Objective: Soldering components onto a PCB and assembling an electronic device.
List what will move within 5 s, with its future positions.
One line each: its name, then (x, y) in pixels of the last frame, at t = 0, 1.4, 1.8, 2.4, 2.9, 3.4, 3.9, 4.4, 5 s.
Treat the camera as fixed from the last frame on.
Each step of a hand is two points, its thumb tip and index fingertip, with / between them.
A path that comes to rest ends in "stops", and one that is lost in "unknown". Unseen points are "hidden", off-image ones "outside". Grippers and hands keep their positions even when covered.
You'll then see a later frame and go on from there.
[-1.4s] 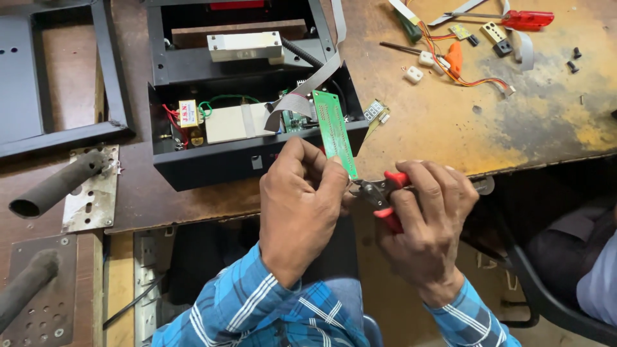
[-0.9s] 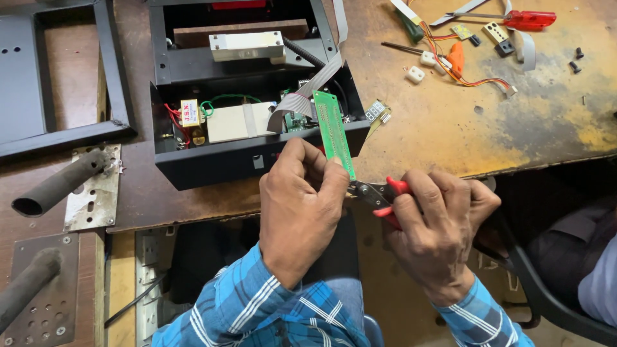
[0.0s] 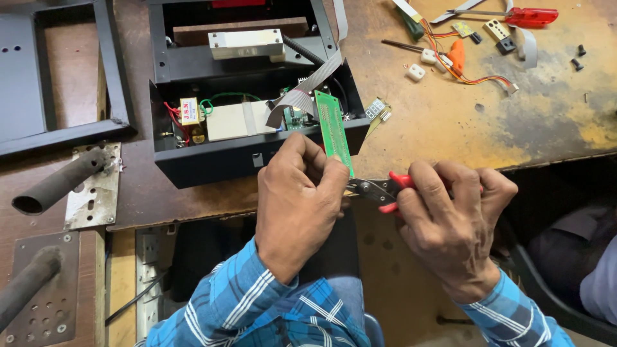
green display circuit board: (334, 135) (356, 142) (408, 160) (474, 183) (316, 131) (308, 132) (307, 125) (315, 112) (310, 120)
red-handled wire cutters: (390, 194) hidden hidden (528, 269) (377, 190) (369, 190) (369, 190) (425, 136) (415, 124)
left hand: (336, 156)/(326, 174) (374, 177)/(355, 188) (506, 245)/(493, 244) (487, 222)/(459, 225) (320, 156)/(309, 171) (309, 155)/(300, 170) (310, 150)/(299, 170) (305, 150)/(299, 160) (302, 154)/(297, 164)

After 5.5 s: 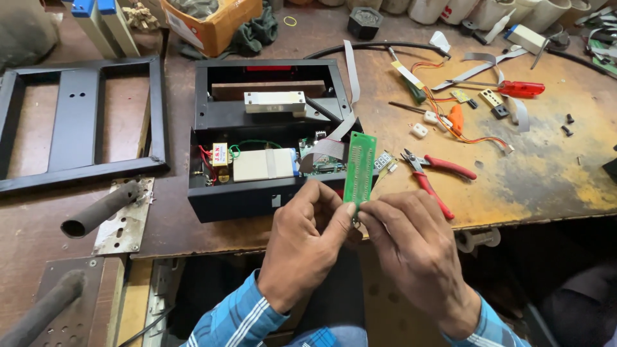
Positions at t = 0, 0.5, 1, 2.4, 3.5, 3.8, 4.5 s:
green display circuit board: (360, 172) (362, 174) (358, 170) (353, 168) (348, 169) (347, 168) (337, 167)
left hand: (351, 205)/(340, 212) (352, 206)/(341, 214) (345, 200)/(338, 208) (322, 203)/(325, 203) (311, 217)/(317, 201) (309, 213)/(313, 203) (287, 206)/(289, 203)
right hand: (365, 217)/(369, 204) (360, 230)/(365, 214) (362, 240)/(365, 211) (354, 189)/(354, 172) (354, 177)/(350, 160) (347, 182)/(349, 160) (347, 174)/(343, 162)

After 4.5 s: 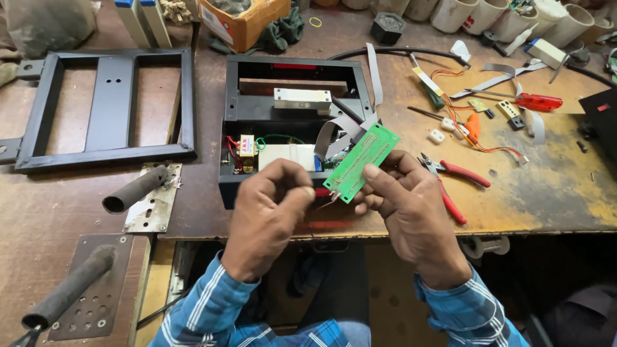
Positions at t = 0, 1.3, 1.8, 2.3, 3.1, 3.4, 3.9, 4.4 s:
green display circuit board: (362, 163) (365, 170) (371, 185) (374, 173) (370, 165) (370, 177) (366, 163) (334, 153)
red-handled wire cutters: (443, 175) (443, 175) (443, 175) (443, 175) (437, 174) (446, 196) (421, 191) (400, 191)
left hand: (312, 196)/(313, 194) (325, 204)/(331, 190) (357, 211)/(368, 183) (378, 198)/(389, 166) (357, 175)/(370, 152) (364, 196)/(376, 166) (366, 188)/(375, 161) (357, 167)/(357, 151)
right hand: (372, 170)/(366, 159) (379, 174)/(377, 129) (383, 179)/(356, 157) (388, 168)/(364, 162) (431, 192)/(443, 160) (440, 207)/(434, 170) (425, 208)/(405, 173) (409, 198)/(390, 186)

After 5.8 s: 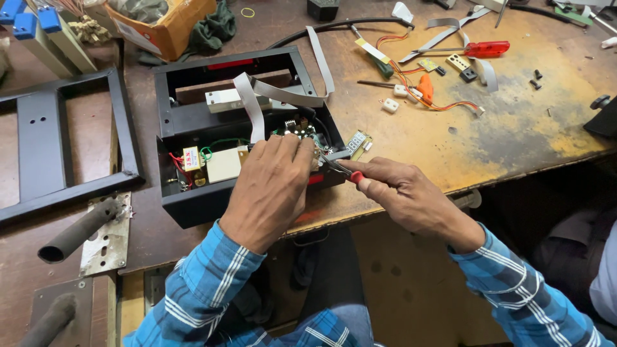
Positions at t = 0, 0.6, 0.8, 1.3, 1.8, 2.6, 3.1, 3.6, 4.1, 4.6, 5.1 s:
green display circuit board: (281, 155) (282, 156) (280, 156) (281, 154) (283, 152) (281, 165) (273, 141) (287, 145) (282, 140) (286, 142) (285, 147)
red-handled wire cutters: (354, 174) (355, 176) (355, 176) (357, 176) (363, 171) (405, 140) (407, 123) stops
left hand: (299, 169)/(301, 153) (305, 166)/(303, 152) (302, 167)/(302, 154) (304, 169)/(305, 157) (307, 168)/(305, 149) (292, 201)/(277, 167) (278, 155)/(268, 134) (219, 155)/(232, 134) (243, 156)/(251, 140) (260, 167)/(267, 151) (259, 162)/(264, 151)
right hand: (361, 182)/(342, 164) (364, 182)/(343, 170) (364, 182)/(345, 170) (364, 182)/(346, 167) (367, 183)/(348, 161) (388, 141)/(385, 108) (294, 154)/(260, 119) (319, 142)/(274, 132) (316, 136)/(272, 128) (320, 136)/(274, 129) (321, 141)/(274, 133)

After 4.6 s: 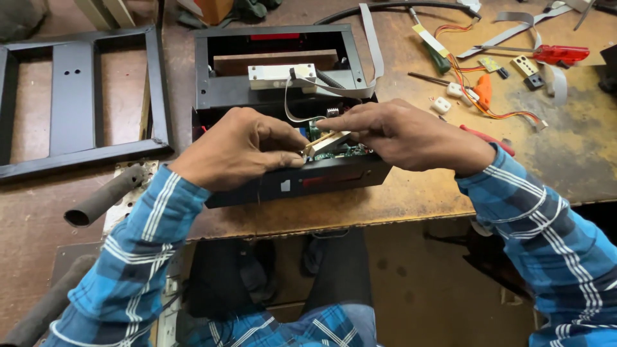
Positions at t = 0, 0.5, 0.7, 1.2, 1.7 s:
green display circuit board: (330, 140) (327, 144) (331, 151) (328, 143) (335, 154)
left hand: (299, 164)/(308, 147) (297, 158)/(303, 145) (295, 160)/(308, 145) (268, 142)/(290, 120) (241, 152)/(269, 129)
right hand: (368, 139)/(319, 124) (368, 144)/(318, 128) (373, 145)/(323, 135) (361, 148)/(320, 135) (359, 158)/(321, 146)

